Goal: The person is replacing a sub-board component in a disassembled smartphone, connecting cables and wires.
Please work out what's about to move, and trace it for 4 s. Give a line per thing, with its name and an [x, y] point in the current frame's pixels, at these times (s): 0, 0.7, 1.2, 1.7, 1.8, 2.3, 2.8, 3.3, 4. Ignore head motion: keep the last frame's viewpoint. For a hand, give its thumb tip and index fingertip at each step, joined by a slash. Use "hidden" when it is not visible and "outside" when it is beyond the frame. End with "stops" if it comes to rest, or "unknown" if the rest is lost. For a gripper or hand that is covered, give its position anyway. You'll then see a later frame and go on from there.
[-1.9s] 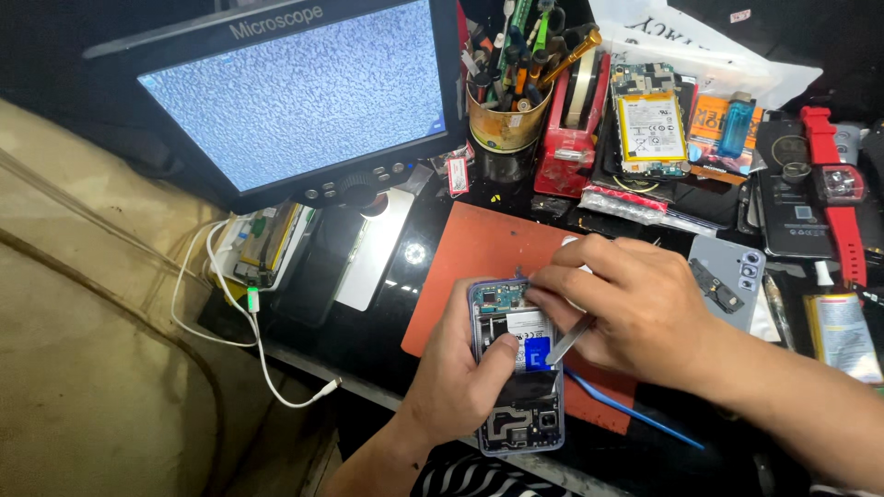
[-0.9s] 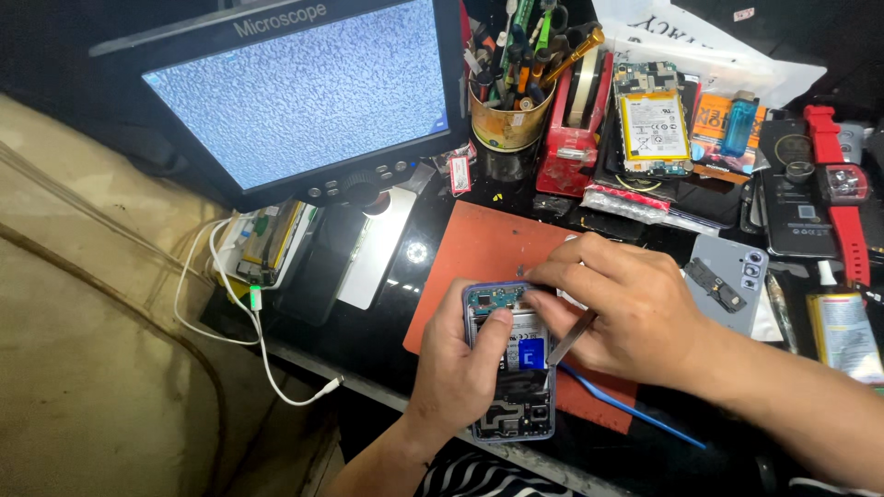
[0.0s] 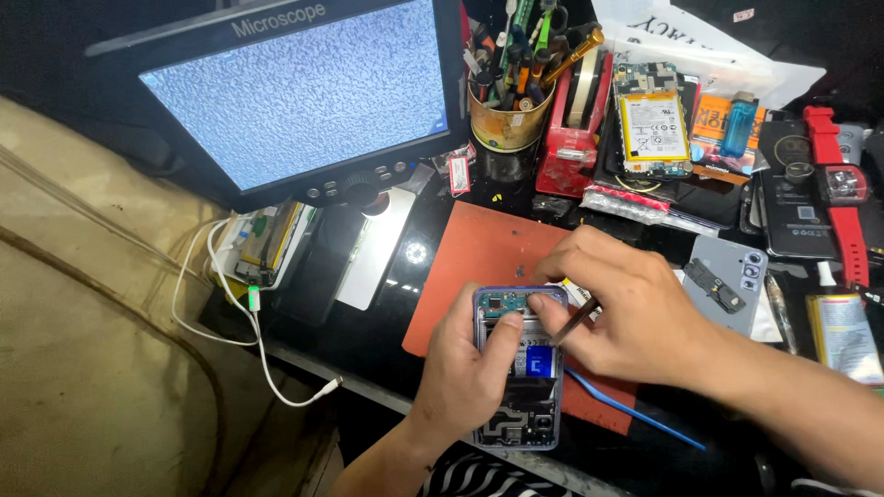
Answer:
opened purple smartphone: [519, 369] [532, 378] [536, 382] [536, 376] [536, 369] [535, 278] [536, 282] [525, 261] [518, 265]
metal tweezers: [576, 319] [575, 306] [573, 305] [577, 303] [577, 302] [605, 246] hidden hidden hidden
left hand: [512, 315]/[502, 323] [533, 335]/[530, 310] [536, 342]/[536, 317] [531, 340]/[532, 306] [526, 338]/[527, 303] [527, 270]/[532, 229] [498, 257]/[519, 233] [495, 272]/[506, 233] [486, 264]/[511, 239]
right hand: [540, 296]/[537, 282] [532, 304]/[526, 296] [524, 315]/[534, 305] [538, 311]/[530, 296] [541, 308]/[528, 293] [557, 245]/[549, 233] [547, 248]/[542, 236] [543, 240]/[538, 226] [518, 264]/[530, 238]

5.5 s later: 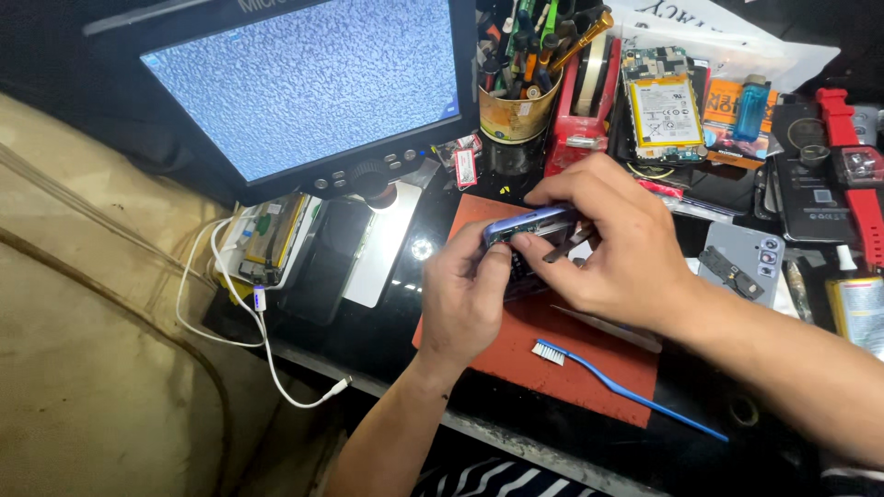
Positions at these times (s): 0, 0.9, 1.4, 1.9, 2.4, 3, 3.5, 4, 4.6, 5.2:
opened purple smartphone: [528, 254] [523, 246] [510, 231] [520, 262] [515, 273] [510, 273] [510, 275] [509, 274] [526, 293] [527, 299]
metal tweezers: [570, 243] [547, 233] [666, 147] [617, 193] [606, 202] [602, 222] [589, 223] [697, 223] [575, 293] [576, 304]
left hand: [499, 247]/[518, 236] [502, 237]/[520, 234] [509, 212]/[504, 185] [512, 235]/[502, 199] [508, 239]/[506, 205] [506, 242]/[504, 209] [497, 245]/[493, 208] [507, 245]/[502, 214] [531, 267]/[534, 224] [535, 273]/[540, 238]
right hand: [522, 233]/[532, 201] [506, 228]/[525, 196] [679, 111]/[610, 142] [575, 206]/[591, 192] [571, 214]/[587, 201] [565, 229]/[579, 221] [557, 228]/[568, 221] [653, 209]/[618, 208] [574, 256]/[528, 233] [571, 261]/[527, 242]

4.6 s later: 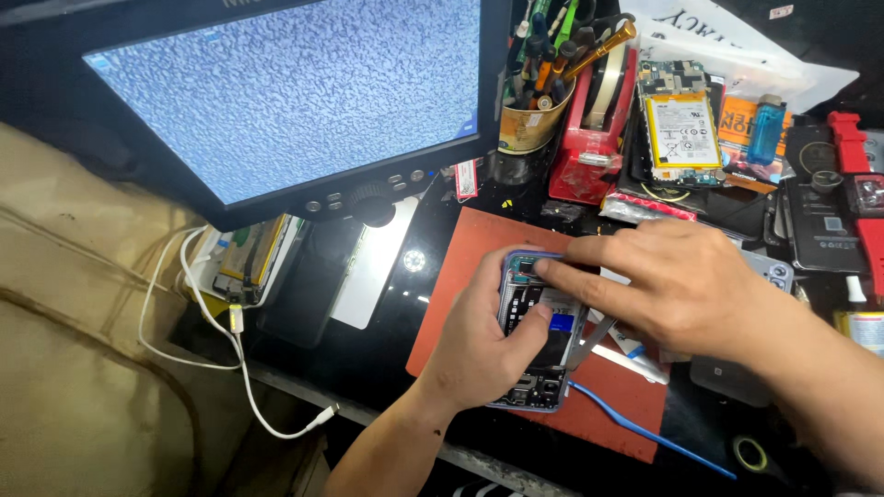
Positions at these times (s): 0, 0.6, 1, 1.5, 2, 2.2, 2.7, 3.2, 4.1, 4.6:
metal tweezers: [594, 340] [590, 346] [589, 340] [588, 334] [585, 336] [583, 335] [585, 340] [593, 332] [589, 338] [565, 364]
left hand: [542, 304]/[545, 254] [547, 311]/[551, 270] [544, 311]/[545, 267] [515, 292]/[540, 268] [518, 294]/[536, 267] [514, 291]/[535, 268] [514, 287]/[535, 273] [514, 291]/[532, 273] [521, 294]/[530, 275] [515, 291]/[522, 266]
right hand: [594, 298]/[541, 268] [584, 296]/[537, 274] [592, 285]/[550, 264] [624, 286]/[549, 260] [602, 275]/[552, 267] [595, 272]/[551, 265] [587, 292]/[558, 267] [553, 281]/[551, 264] [557, 279]/[548, 263] [536, 304]/[535, 288]

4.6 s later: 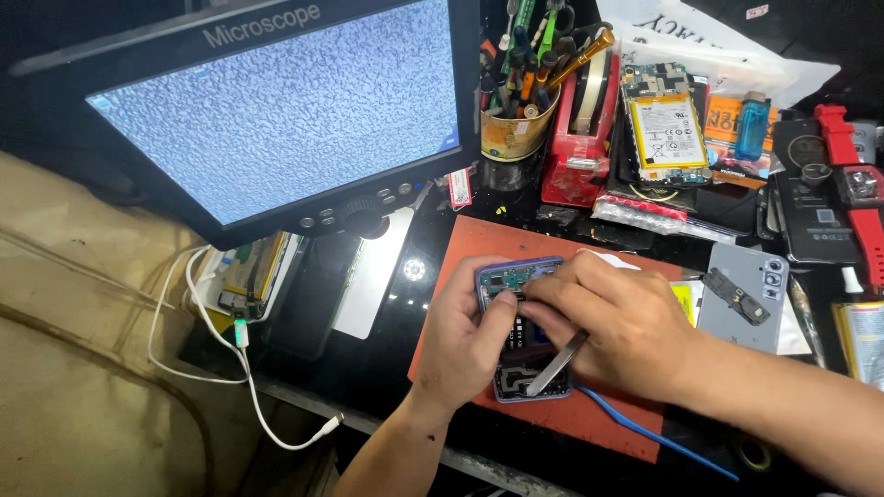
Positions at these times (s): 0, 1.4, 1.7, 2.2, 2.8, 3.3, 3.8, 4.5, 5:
opened purple smartphone: [525, 331] [524, 334] [524, 334] [530, 327] [532, 328] [535, 330] [532, 332] [530, 311] [536, 227]
metal tweezers: [558, 363] [578, 327] [579, 329] [596, 298] [597, 307] [603, 290] [598, 292] [655, 218] [700, 160]
left hand: [508, 294]/[514, 269] [507, 291]/[512, 288] [504, 291]/[509, 294] [513, 287]/[518, 275] [514, 292]/[518, 283] [522, 293]/[520, 288] [518, 291]/[516, 294] [478, 269]/[513, 259] [418, 245]/[481, 231]
right hand: [528, 305]/[525, 289] [540, 271]/[535, 261] [538, 273]/[535, 263] [543, 270]/[534, 253] [543, 276]/[536, 253] [541, 278]/[543, 271] [539, 279]/[541, 272] [565, 252]/[554, 241] [619, 192]/[611, 186]

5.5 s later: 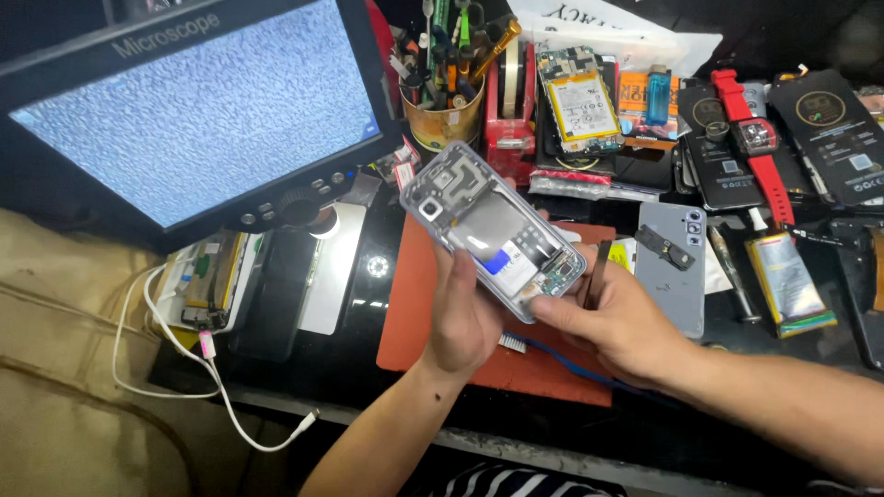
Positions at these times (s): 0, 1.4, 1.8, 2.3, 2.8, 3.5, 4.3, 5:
metal tweezers: [597, 276] [569, 380] [579, 374] [576, 364] [572, 360] [578, 361] [570, 371] [576, 364]
left hand: [463, 247]/[461, 179] [435, 235]/[487, 196] [431, 238]/[480, 197] [430, 237]/[484, 197] [453, 237]/[508, 207] [534, 273]/[506, 206] [528, 273]/[500, 210] [528, 267]/[496, 207]
right hand: [528, 299]/[531, 256] [556, 315]/[541, 305] [560, 319]/[549, 294] [549, 317]/[542, 290] [539, 324]/[543, 292] [546, 322]/[545, 293] [555, 315]/[541, 295] [548, 314]/[545, 286]

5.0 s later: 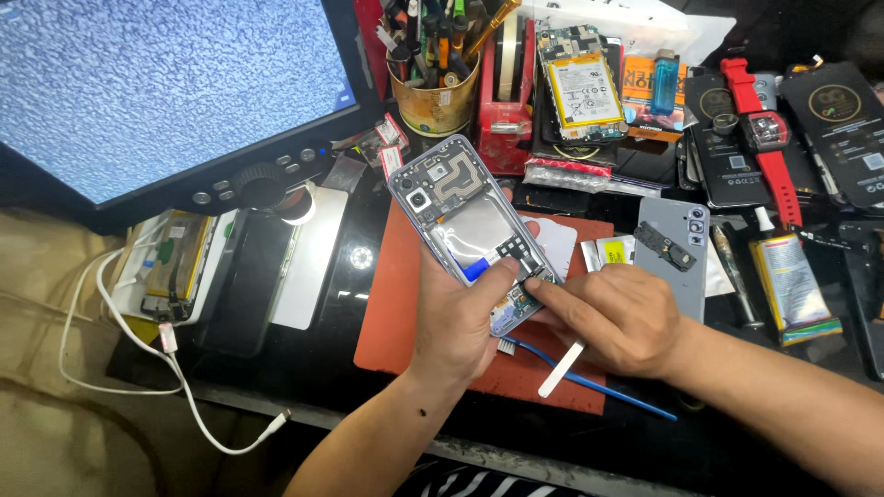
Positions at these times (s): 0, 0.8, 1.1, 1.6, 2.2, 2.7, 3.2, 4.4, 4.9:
metal tweezers: [564, 367] [562, 372] [583, 370] [584, 360] [571, 369] [571, 375] [590, 366] [585, 372] [572, 369]
left hand: [516, 260]/[484, 193] [514, 265]/[484, 197] [510, 268]/[488, 198] [505, 265]/[498, 202] [514, 269]/[501, 207] [511, 263]/[501, 206] [509, 261]/[502, 206] [511, 269]/[477, 196] [511, 271]/[474, 200]
right hand: [536, 312]/[534, 282] [542, 316]/[532, 284] [543, 318]/[546, 280] [538, 326]/[541, 283] [542, 322]/[533, 290] [542, 320]/[536, 293] [540, 329]/[574, 285] [539, 328]/[554, 288] [550, 330]/[550, 301]

